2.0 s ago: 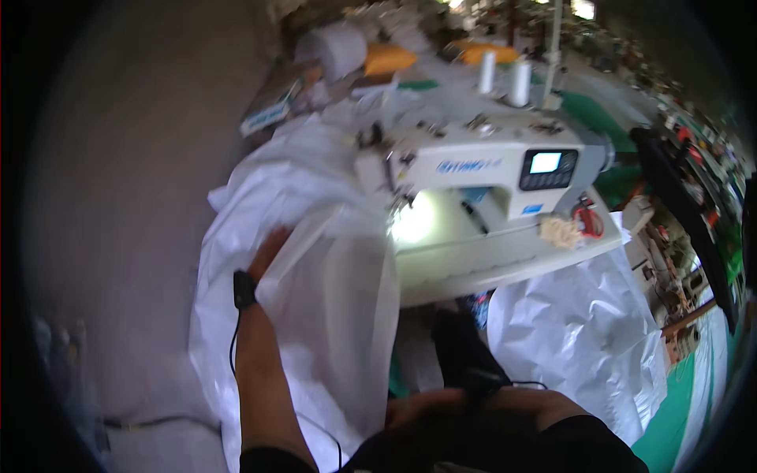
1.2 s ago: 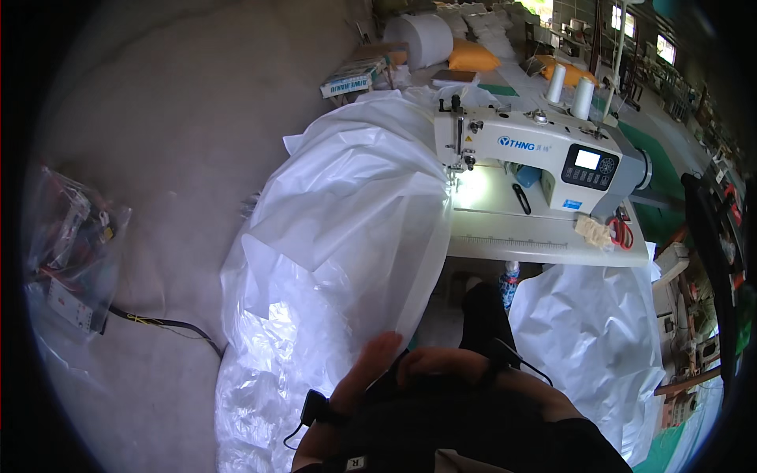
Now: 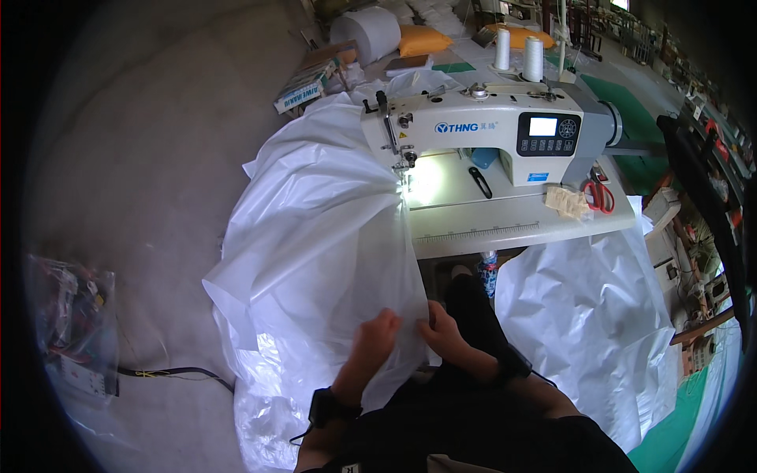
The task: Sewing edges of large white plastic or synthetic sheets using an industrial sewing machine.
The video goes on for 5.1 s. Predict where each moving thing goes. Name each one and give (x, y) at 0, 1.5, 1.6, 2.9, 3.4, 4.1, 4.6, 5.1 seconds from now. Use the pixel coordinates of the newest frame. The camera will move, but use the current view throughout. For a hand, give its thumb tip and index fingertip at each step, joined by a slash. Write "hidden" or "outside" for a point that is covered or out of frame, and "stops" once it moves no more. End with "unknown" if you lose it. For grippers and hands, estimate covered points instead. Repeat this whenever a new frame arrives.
large white plastic sheet: (317, 260) (305, 279) (305, 278) (296, 288) (300, 270) (307, 250) (305, 241) (311, 233)
left hand: (396, 319)/(391, 322) (390, 322)/(387, 309) (392, 322)/(390, 311) (414, 348)/(407, 350) (404, 320)/(400, 322) (380, 288)/(366, 270) (317, 268)/(306, 260) (303, 244)/(296, 240)
right hand: (416, 323)/(413, 313) (400, 363)/(398, 367) (400, 362)/(399, 368) (411, 242)/(418, 233) (407, 258)/(416, 229) (411, 262)/(419, 232) (407, 236)/(412, 218) (406, 212)/(408, 204)

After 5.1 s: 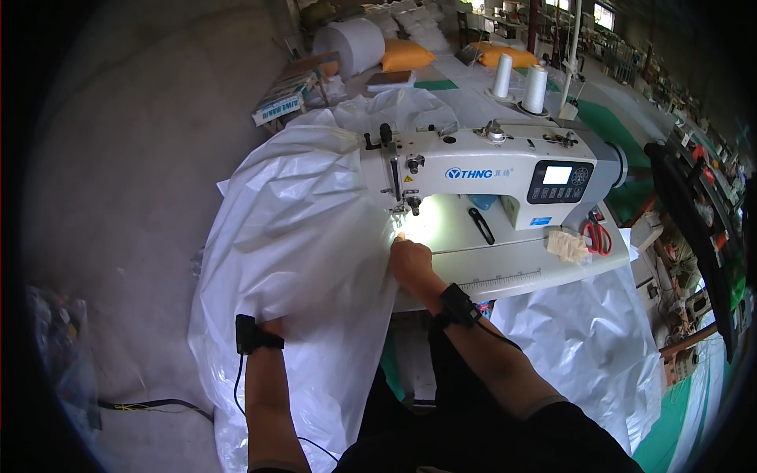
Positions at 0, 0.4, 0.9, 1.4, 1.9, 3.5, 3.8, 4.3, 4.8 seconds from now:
large white plastic sheet: (296, 272) (286, 280) (247, 334) (282, 297) (306, 288) (311, 272) (313, 273) (300, 284) (304, 297)
left hand: (286, 284)/(279, 279) (284, 283)/(278, 278) (317, 364)/(304, 348) (297, 317)/(272, 294) (274, 277)/(271, 255) (411, 268)/(405, 248) (411, 268)/(405, 249) (405, 263)/(402, 247) (284, 296)/(265, 266)
right hand: (400, 252)/(402, 243) (393, 250)/(397, 247) (409, 288)/(413, 277) (370, 347)/(365, 344) (403, 364)/(398, 365) (619, 200)/(619, 195) (575, 222)/(571, 212) (466, 287)/(460, 282) (575, 381)/(570, 374)

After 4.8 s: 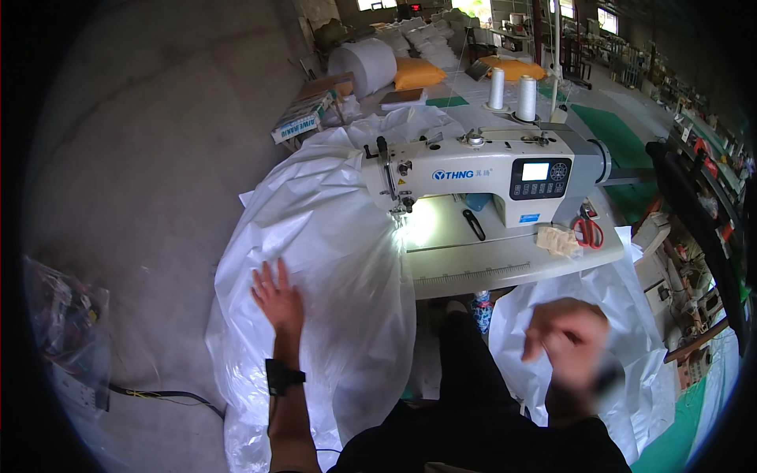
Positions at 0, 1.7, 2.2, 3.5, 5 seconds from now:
large white plastic sheet: (317, 290) (300, 304) (315, 300) (290, 243) (310, 300)
left hand: (299, 286)/(284, 258) (441, 391)/(441, 387) (334, 279)/(321, 262) (279, 272)/(277, 259) (301, 315)/(300, 312)
right hand: (538, 340)/(532, 333) (418, 354)/(417, 360) (390, 388)/(392, 390) (300, 300)/(293, 278) (375, 391)/(371, 398)

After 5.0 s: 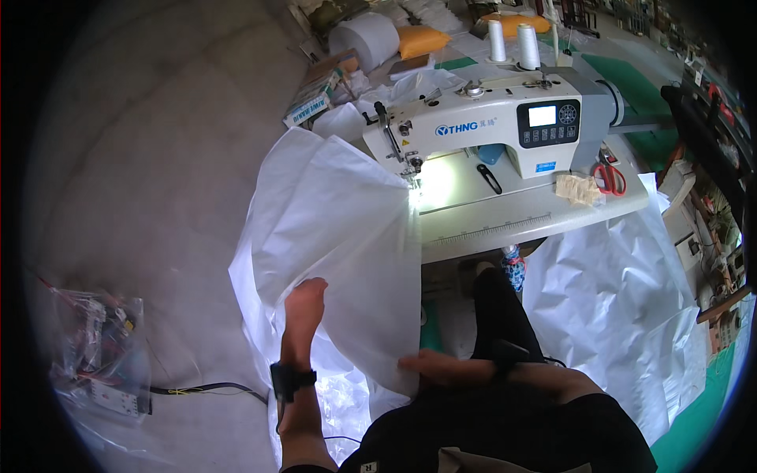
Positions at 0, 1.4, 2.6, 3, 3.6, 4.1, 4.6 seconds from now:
large white plastic sheet: (331, 272) (337, 271) (326, 285) (329, 274) (328, 279) (330, 288) (328, 281)
left hand: (323, 288)/(322, 285) (293, 281)/(295, 264) (431, 319)/(426, 327) (443, 324)/(436, 331) (433, 317)/(431, 322) (447, 313)/(443, 315) (431, 300)/(428, 304)
right hand: (401, 358)/(399, 366) (412, 325)/(408, 335) (428, 223)/(436, 215) (423, 203)/(425, 201) (427, 237)/(436, 229) (436, 254)/(441, 231) (430, 255)/(433, 231)

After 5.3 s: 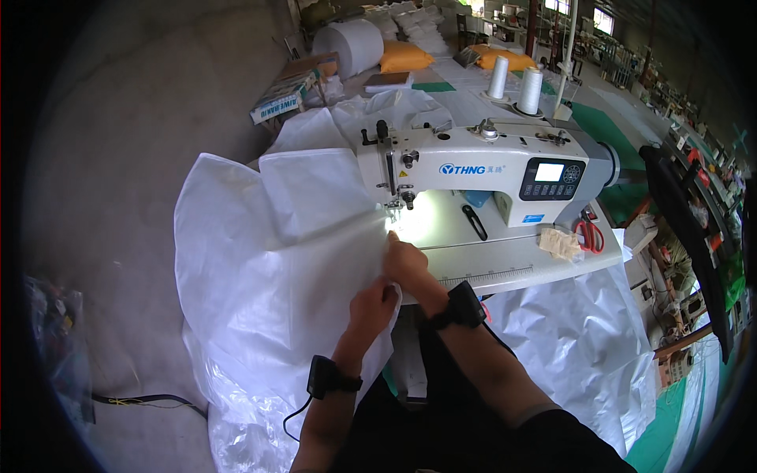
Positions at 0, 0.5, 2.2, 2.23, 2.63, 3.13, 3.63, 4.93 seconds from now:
large white plastic sheet: (284, 290) (284, 266) (282, 343) (282, 343) (281, 334) (280, 323) (289, 338) (285, 339)
left hand: (391, 289)/(387, 287) (302, 281)/(293, 266) (325, 352)/(305, 334) (329, 351)/(314, 333) (323, 349)/(322, 340) (319, 357)/(312, 349) (348, 402)/(337, 393) (369, 450)/(357, 439)
right hand: (395, 256)/(398, 238) (364, 365)/(359, 344) (380, 422)/(380, 412) (377, 427)/(376, 415) (376, 423)/(368, 417) (377, 419)/(371, 416) (378, 408)/(372, 410) (370, 422)/(362, 419)

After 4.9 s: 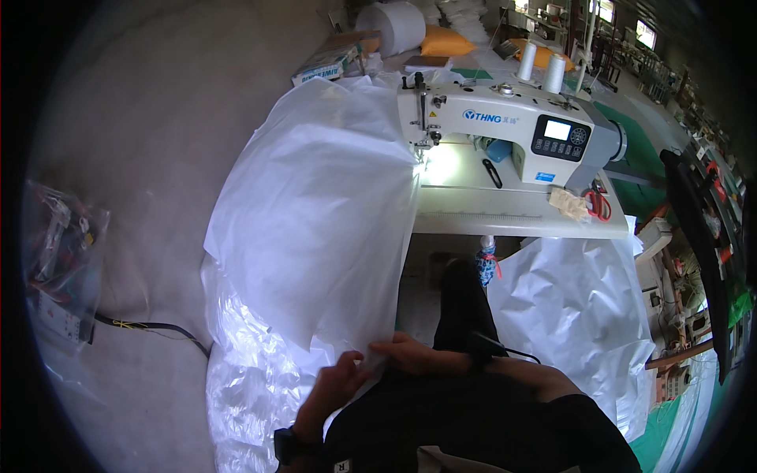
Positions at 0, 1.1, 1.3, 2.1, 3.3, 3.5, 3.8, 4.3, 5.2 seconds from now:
large white plastic sheet: (307, 248) (308, 241) (309, 235) (313, 247) (315, 229) (316, 223) (318, 218) (320, 210) (327, 202)
left hand: (366, 373)/(357, 359) (338, 305)/(332, 283) (305, 305)/(311, 284) (378, 335)/(369, 334) (399, 316)/(392, 319) (404, 301)/(397, 306) (410, 281)/(405, 284) (384, 243)/(379, 238) (336, 174)/(319, 165)
right hand: (372, 343)/(364, 345) (384, 348)/(381, 352) (379, 347)/(378, 356) (379, 372)/(376, 372) (421, 227)/(427, 206) (420, 229)/(428, 205) (421, 232)/(429, 207) (420, 229)/(427, 205) (427, 215)/(424, 218)

